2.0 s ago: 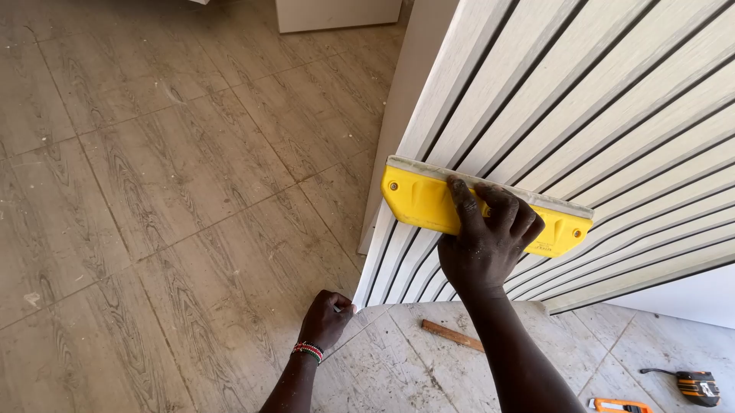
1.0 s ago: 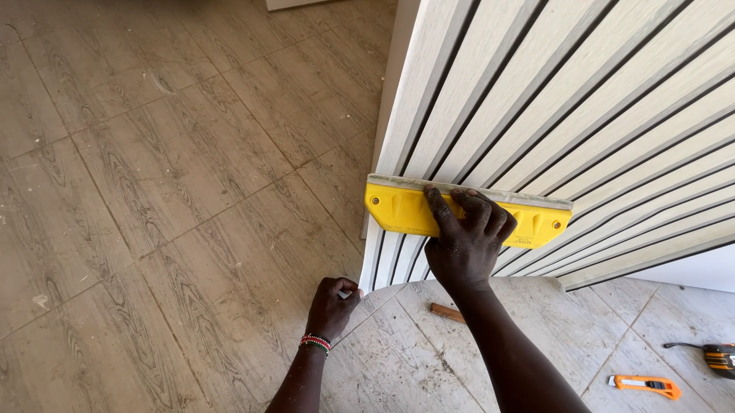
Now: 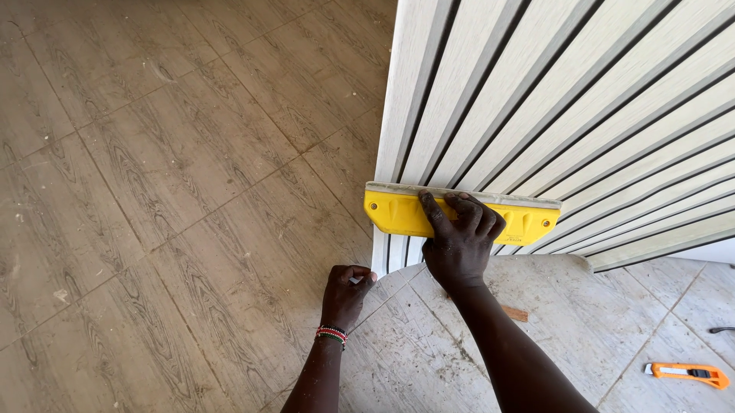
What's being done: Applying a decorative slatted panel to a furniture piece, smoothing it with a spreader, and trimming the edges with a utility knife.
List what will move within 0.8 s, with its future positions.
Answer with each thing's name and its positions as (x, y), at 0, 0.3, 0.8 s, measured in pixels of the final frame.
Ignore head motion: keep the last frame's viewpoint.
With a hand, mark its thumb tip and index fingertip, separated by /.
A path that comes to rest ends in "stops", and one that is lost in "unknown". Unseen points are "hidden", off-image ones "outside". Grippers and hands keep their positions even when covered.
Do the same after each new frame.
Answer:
yellow plastic spreader: (461, 216) (455, 220) (446, 227)
cream and gray slatted decorative panel: (528, 120) (512, 131) (495, 140)
right hand: (431, 209)/(422, 197) (432, 216)/(419, 203) (428, 229)/(413, 212)

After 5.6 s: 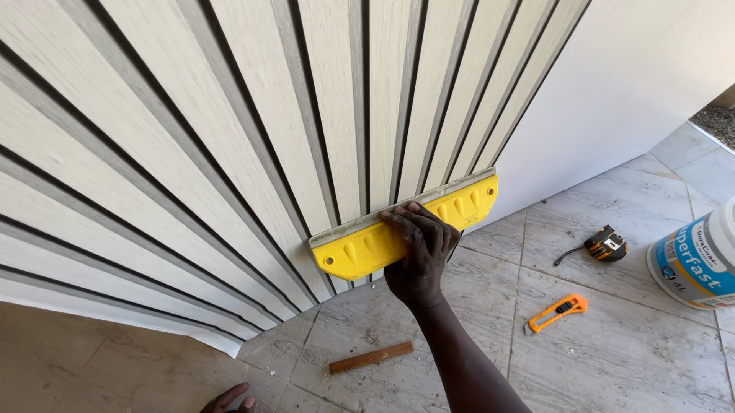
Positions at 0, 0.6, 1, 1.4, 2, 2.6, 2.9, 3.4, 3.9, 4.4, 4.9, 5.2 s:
yellow plastic spreader: (408, 226) (401, 241) (400, 250) (398, 262) (475, 329) outside (452, 400) (435, 408) (355, 246) (334, 236) (339, 267) (342, 274)
cream and gray slatted decorative panel: (293, 143) (293, 143) (293, 143) (293, 143) (272, 172) (226, 216) (209, 222) (205, 228) (226, 212) (240, 210) (223, 231) (228, 235)
left hand: (258, 400)/(249, 383) (248, 397)/(243, 386) (243, 400)/(238, 387) (243, 399)/(241, 387) (240, 344)/(217, 336) (244, 375)/(236, 402) (249, 389)/outside (252, 401)/outside (251, 394)/outside (247, 388)/outside (245, 380)/(236, 407) (244, 377)/(239, 401)
right hand: (399, 234)/(388, 214) (392, 250)/(385, 232) (390, 260)/(383, 241) (394, 284)/(380, 254) (463, 340)/(467, 304) outside outside/(439, 407) outside/(426, 407) (352, 248)/(365, 223) (329, 231)/(340, 233) (340, 260)/(346, 263) (343, 266)/(351, 266)

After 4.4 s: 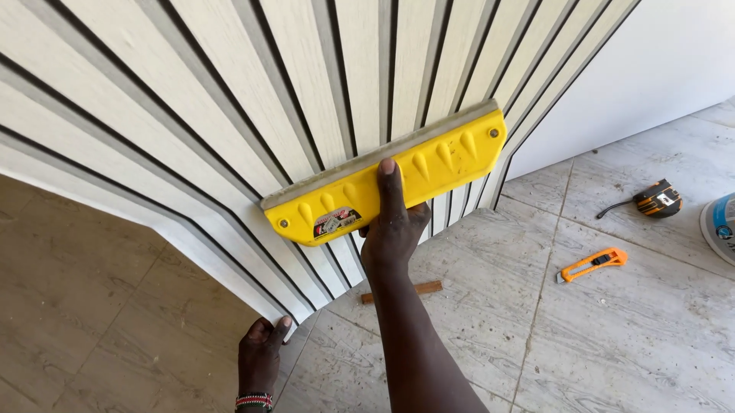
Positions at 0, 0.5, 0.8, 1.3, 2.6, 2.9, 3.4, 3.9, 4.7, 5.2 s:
yellow plastic spreader: (387, 176) (382, 210) (383, 218) (380, 228) (388, 207) (387, 245) (472, 195) (483, 155) (451, 197) (517, 112)
cream and gray slatted decorative panel: (331, 128) (321, 146) (323, 149) (325, 151) (326, 146) (335, 137) (346, 125) (356, 118) (362, 122) (346, 109)
left hand: (287, 317)/(279, 342) (285, 311)/(277, 333) (284, 308)/(280, 328) (282, 301)/(280, 317) (280, 289)/(276, 306) (283, 292)/(272, 316) (281, 290)/(274, 310) (276, 289)/(271, 311) (278, 290)/(273, 308) (279, 291)/(271, 315)
right hand: (385, 169)/(390, 173) (385, 202)/(387, 207) (386, 210)/(390, 211) (384, 218)/(388, 233) (389, 201)/(386, 218) (391, 231)/(386, 244) (496, 180)/(489, 172) (501, 137)/(497, 137) (473, 182)/(469, 183) (548, 90)/(533, 98)

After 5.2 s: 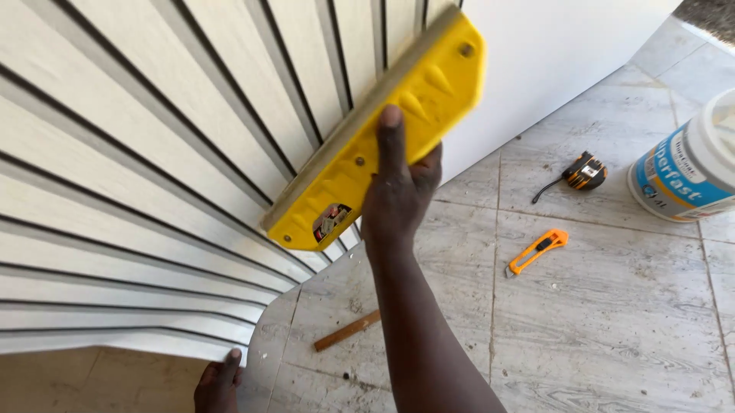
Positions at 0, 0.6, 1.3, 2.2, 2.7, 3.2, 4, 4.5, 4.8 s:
yellow plastic spreader: (377, 140) (384, 195) (382, 228) (381, 238) (381, 240) (384, 240) (397, 241) (405, 264) (49, 226)
cream and gray slatted decorative panel: (224, 166) (235, 168) (253, 174) (259, 172) (249, 174) (240, 178) (212, 190) (180, 214) (170, 213)
left hand: (238, 348)/(234, 376) (235, 347)/(235, 372) (233, 348)/(234, 371) (235, 346)/(237, 368) (237, 347)/(239, 365) (241, 345)/(241, 366) (245, 347)/(246, 361) (244, 342)/(249, 358) (242, 340)/(249, 341)
right hand: (390, 117)/(394, 121) (405, 175)/(405, 174) (405, 208)/(401, 211) (402, 213)/(403, 231) (403, 215)/(411, 237) (404, 213)/(412, 235) (413, 223)/(414, 234) (388, 288)/(405, 253) (89, 226)/(15, 218)

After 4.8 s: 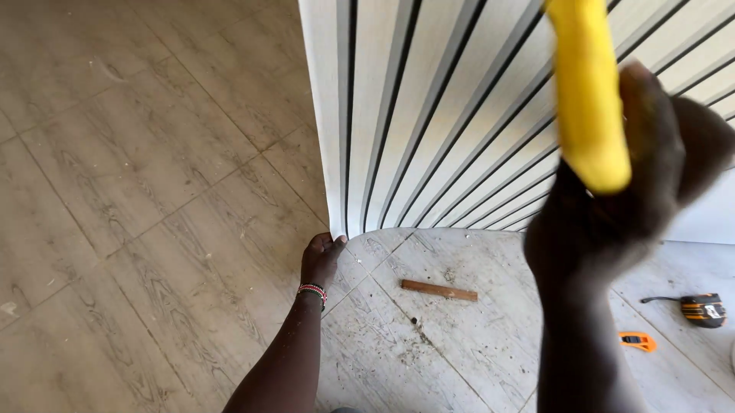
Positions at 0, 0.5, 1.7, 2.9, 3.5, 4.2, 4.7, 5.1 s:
yellow plastic spreader: (588, 86) (448, 142) (404, 208) (391, 229) (388, 232) stops
cream and gray slatted decorative panel: (482, 115) (516, 108) (454, 142) stops
left hand: (343, 237)/(339, 240) (350, 238)/(343, 239) (286, 266)/(270, 255) stops
right hand: (576, 100)/(640, 74) (465, 155)/(444, 108) (398, 205)/(382, 190) (384, 233)/(368, 211) (386, 239)/(366, 215) (388, 242)/(369, 221) stops

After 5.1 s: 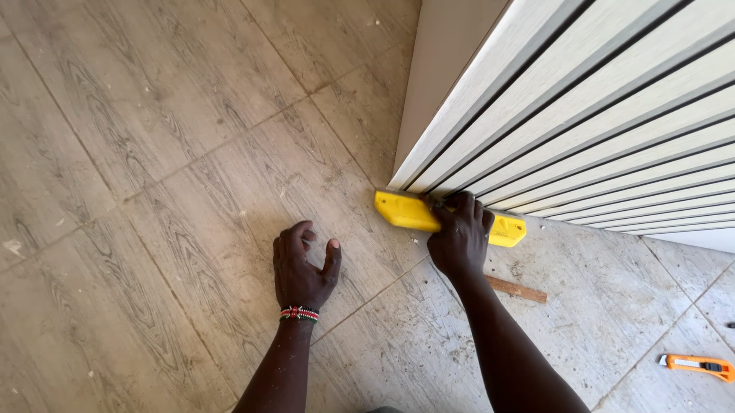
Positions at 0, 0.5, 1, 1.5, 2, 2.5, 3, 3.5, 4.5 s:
yellow plastic spreader: (449, 219) (648, 309) (622, 203) (538, 222) (520, 227) (517, 229) (513, 231) (511, 232) (546, 312)
right hand: (445, 229)/(427, 203) (598, 303)/(623, 288) (637, 205)/(621, 182) (552, 217)/(536, 212) (529, 220)/(519, 224) (524, 221)/(517, 229) (525, 224)/(513, 238) (524, 226)/(516, 241) (564, 304)/(552, 306)

